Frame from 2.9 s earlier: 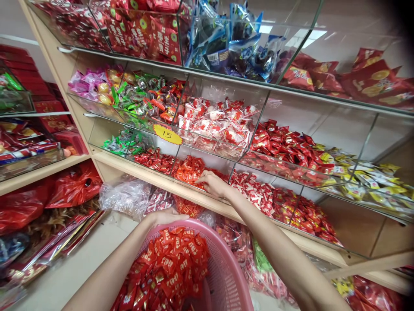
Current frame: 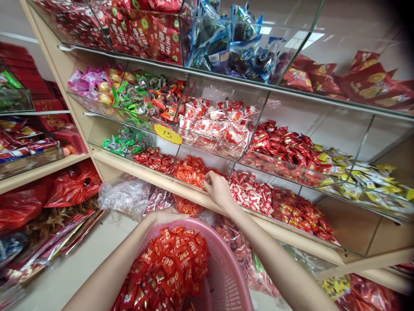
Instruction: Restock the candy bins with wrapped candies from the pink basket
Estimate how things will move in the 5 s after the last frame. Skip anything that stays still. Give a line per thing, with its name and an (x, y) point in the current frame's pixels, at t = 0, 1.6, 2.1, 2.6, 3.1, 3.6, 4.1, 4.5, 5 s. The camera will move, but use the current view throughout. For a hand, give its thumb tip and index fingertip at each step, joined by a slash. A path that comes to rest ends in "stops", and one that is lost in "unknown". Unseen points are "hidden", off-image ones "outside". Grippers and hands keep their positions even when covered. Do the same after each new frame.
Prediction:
right hand: (205, 183)/(205, 181) (183, 255)/(185, 249) (186, 251)/(185, 247) (196, 187)/(194, 187) (193, 174)/(199, 175) (194, 178)/(199, 177) (194, 200)/(198, 202) (169, 274)/(171, 268) (163, 273)/(169, 261)

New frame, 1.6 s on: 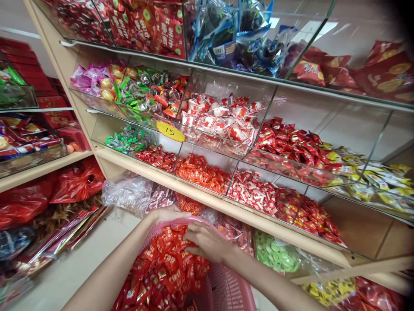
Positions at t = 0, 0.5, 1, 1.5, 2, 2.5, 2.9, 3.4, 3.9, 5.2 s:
right hand: (185, 253)/(188, 246) (189, 249)/(187, 244) (199, 185)/(197, 185) (195, 172)/(202, 173) (197, 176)/(202, 175) (197, 198)/(200, 200) (172, 271)/(173, 265) (165, 270)/(171, 259) (192, 176)/(195, 176) (183, 226)/(181, 219)

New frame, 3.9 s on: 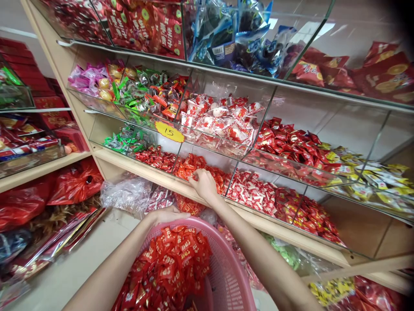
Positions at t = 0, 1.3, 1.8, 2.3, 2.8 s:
right hand: (191, 177)/(194, 176) (182, 228)/(180, 220) (174, 265)/(179, 259) (175, 264)/(178, 259) (193, 189)/(196, 190)

